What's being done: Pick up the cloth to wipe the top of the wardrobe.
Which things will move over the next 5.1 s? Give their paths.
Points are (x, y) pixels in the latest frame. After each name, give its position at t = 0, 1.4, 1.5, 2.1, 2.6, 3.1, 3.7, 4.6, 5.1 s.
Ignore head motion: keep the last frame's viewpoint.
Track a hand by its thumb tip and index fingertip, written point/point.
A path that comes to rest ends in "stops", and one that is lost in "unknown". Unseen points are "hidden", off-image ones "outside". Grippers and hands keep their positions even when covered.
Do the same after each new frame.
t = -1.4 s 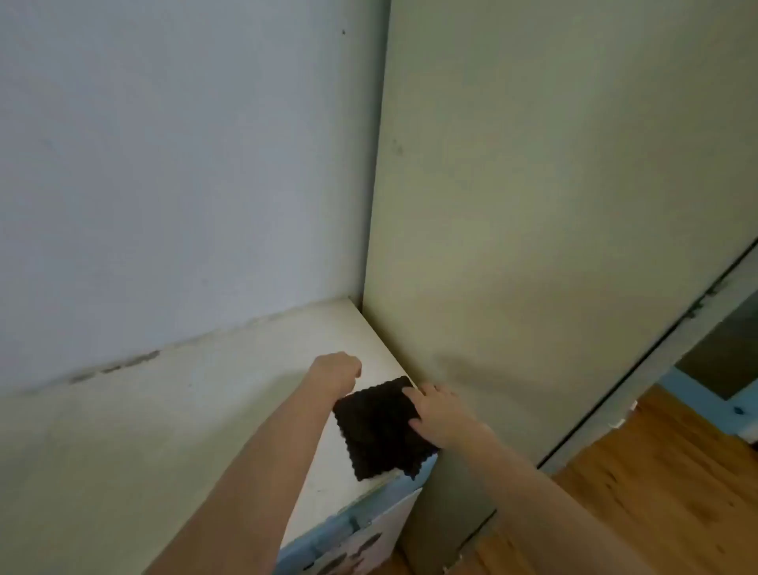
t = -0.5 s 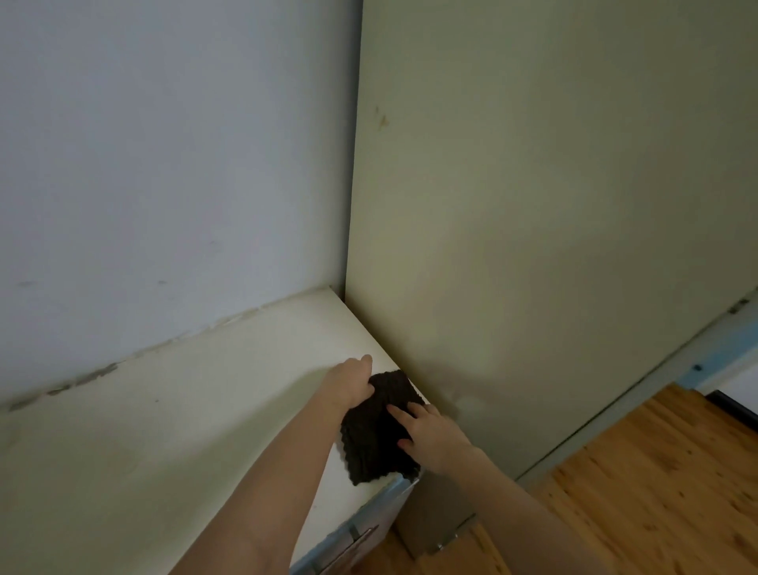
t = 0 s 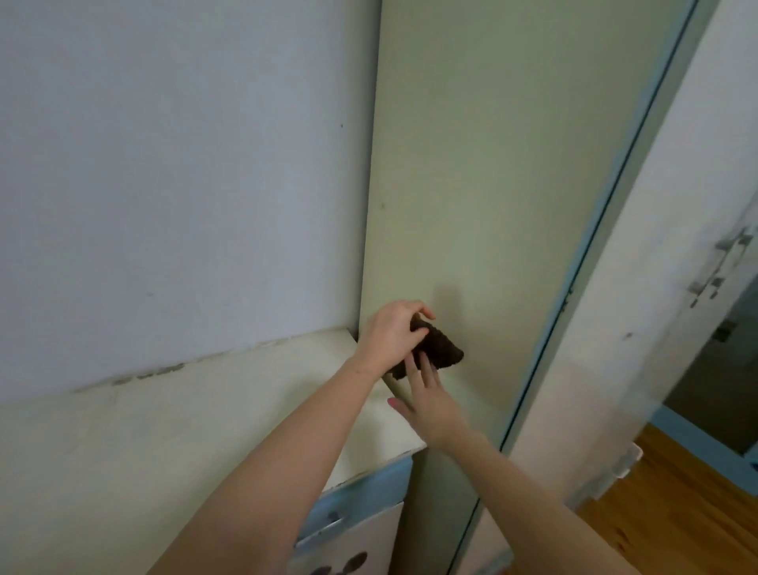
dark brown cloth: (429, 349) outside outside outside outside outside outside outside outside
right hand: (388, 392)/(410, 343) outside unknown

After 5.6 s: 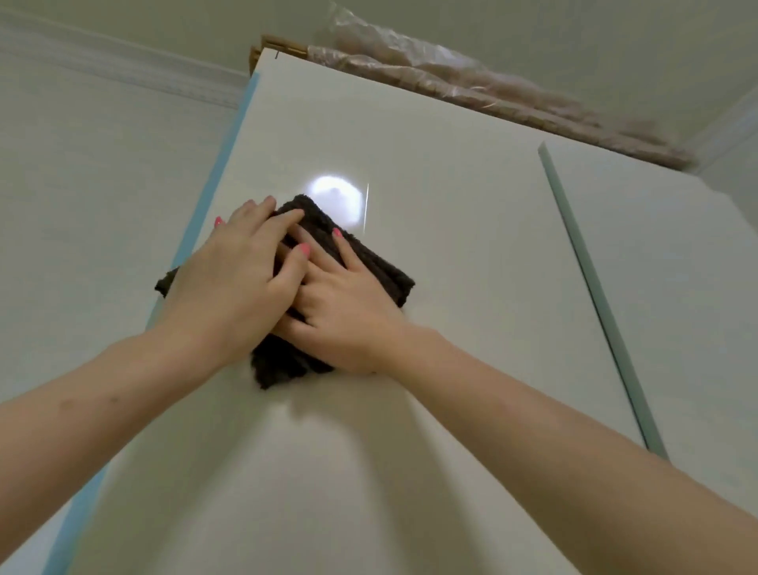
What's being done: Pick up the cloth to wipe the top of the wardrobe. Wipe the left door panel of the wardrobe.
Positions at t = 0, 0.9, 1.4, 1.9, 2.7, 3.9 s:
dark brown cloth: (298, 287) (342, 261) (424, 299) (592, 337) (600, 473) (298, 560)
left hand: (301, 239)/(302, 195) (106, 335)/(128, 240) (232, 359)/(229, 262) (442, 421)/(420, 334) (548, 502)/(505, 405) outside/(181, 539)
right hand: (257, 303)/(240, 243) (281, 240)/(293, 203) (377, 280)/(369, 243) (549, 331)/(525, 287) (521, 484)/(514, 423) outside/(221, 478)

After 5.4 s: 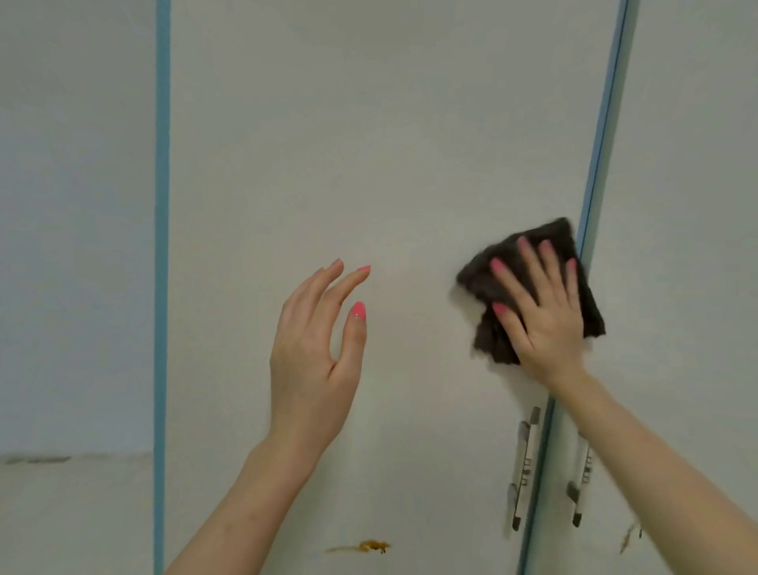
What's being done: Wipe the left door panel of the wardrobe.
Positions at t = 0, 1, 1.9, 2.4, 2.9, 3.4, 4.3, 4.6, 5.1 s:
dark brown cloth: (533, 292) (431, 501) (349, 360) (298, 347) (292, 572) outside (473, 463) outside (489, 567)
left hand: (357, 304)/(367, 265) (362, 402)/(363, 365) (268, 469)/(271, 423) (238, 468)/(252, 423) (218, 524)/(249, 478) (266, 528)/(291, 481) outside/(351, 534) outside outside
right hand: (497, 290)/(497, 247) (406, 526)/(385, 499) (305, 371)/(305, 328) (265, 362)/(256, 326) outside outside (453, 444)/(479, 404) (440, 565)/(452, 527) (458, 550)/(482, 510)

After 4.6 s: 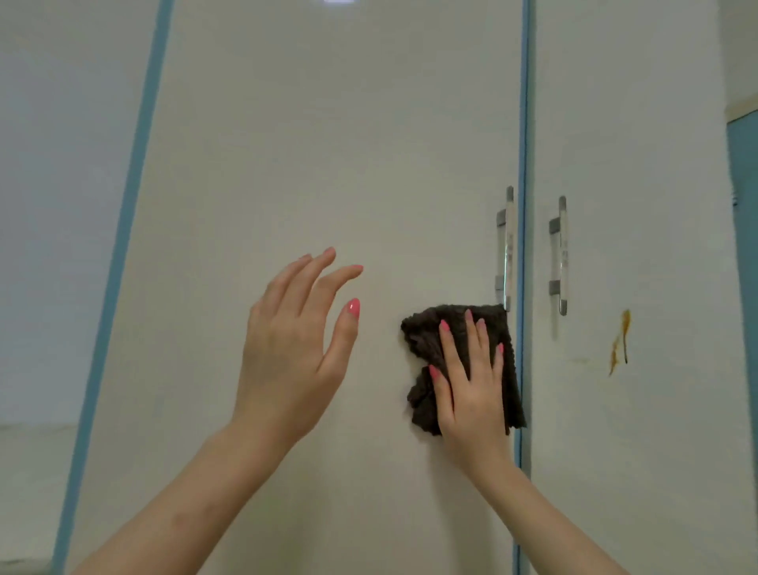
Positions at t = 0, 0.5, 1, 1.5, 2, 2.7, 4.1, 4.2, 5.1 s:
dark brown cloth: (464, 368) (487, 364) (401, 376) (258, 419) (259, 511) (476, 478) outside outside outside
left hand: (349, 301)/(356, 268) (290, 412)/(305, 350) (248, 468)/(267, 404) (202, 519)/(217, 442) (201, 545)/(222, 475) outside/(265, 539) outside outside outside
right hand: (437, 360)/(445, 321) (453, 342)/(473, 303) (349, 362)/(368, 310) (213, 446)/(197, 400) (216, 550)/(189, 517) (443, 474)/(437, 427) outside/(220, 520) outside outside

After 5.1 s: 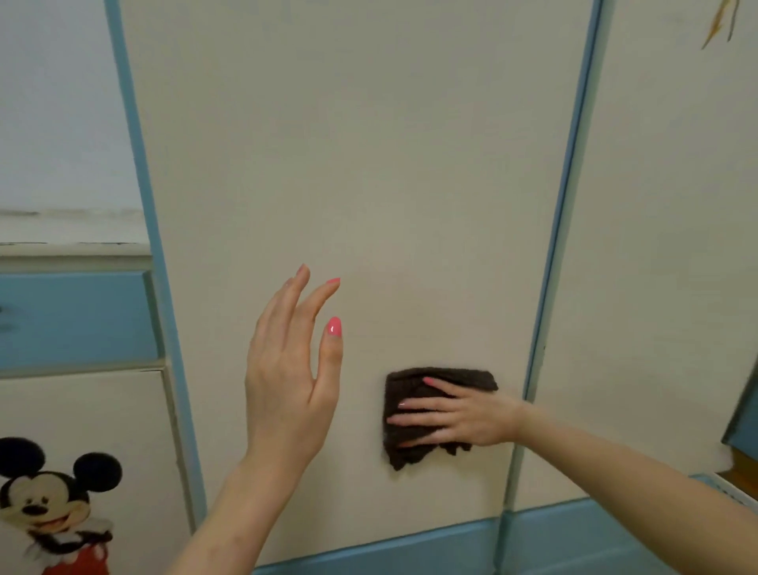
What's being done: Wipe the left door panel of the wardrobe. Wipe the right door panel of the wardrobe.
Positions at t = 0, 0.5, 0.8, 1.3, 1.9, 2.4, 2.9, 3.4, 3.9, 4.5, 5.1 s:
dark brown cloth: (436, 414) (460, 400) (469, 465) (387, 490) (272, 487) (352, 537) (507, 424) (513, 255) outside outside outside
left hand: (332, 320)/(335, 279) (345, 345)/(338, 302) (356, 375)/(353, 333) (322, 370)/(320, 332) (232, 392)/(237, 361) (283, 412)/(289, 378) (344, 400)/(352, 367) (406, 338)/(419, 309) outside unknown
right hand: (437, 414)/(398, 423) (440, 421)/(418, 396) (478, 465)/(443, 474) (386, 504)/(358, 497) (242, 505)/(235, 486) (359, 545)/(320, 545) (503, 438)/(482, 426) (504, 267)/(478, 247) outside outside unknown

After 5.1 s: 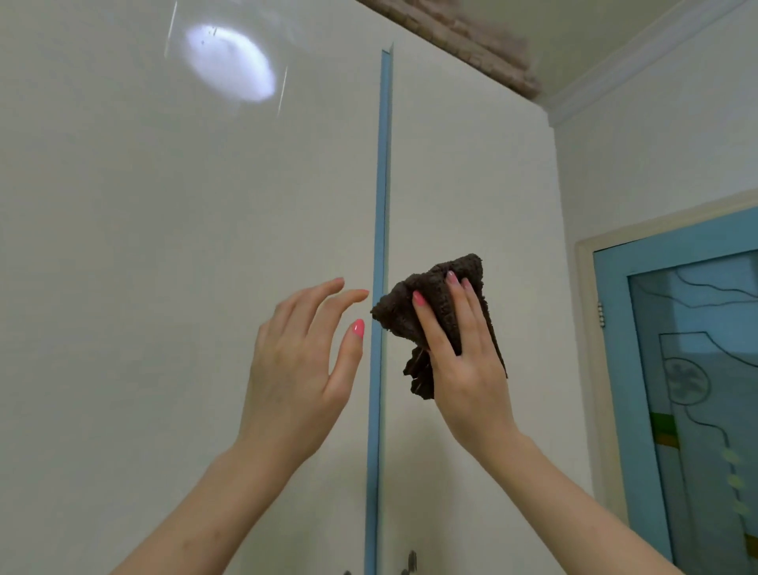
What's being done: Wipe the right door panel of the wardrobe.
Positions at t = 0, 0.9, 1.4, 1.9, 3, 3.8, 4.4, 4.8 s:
dark brown cloth: (441, 322) (449, 171) (421, 145) (460, 155) (475, 177) (555, 229) (451, 239) (430, 228)
left hand: (355, 326)/(364, 294) (433, 218)/(422, 189) (429, 213)/(426, 184) (447, 227)/(449, 196) (495, 228)/(494, 200) (493, 259)/(492, 231) (453, 249)/(452, 220) (404, 237)/(400, 205)
right hand: (439, 330)/(426, 289) (434, 165)/(427, 133) (398, 130)/(395, 103) (446, 140)/(439, 120) (466, 172)/(456, 150) (544, 214)/(548, 198) (437, 244)/(419, 220) (407, 235)/(393, 208)

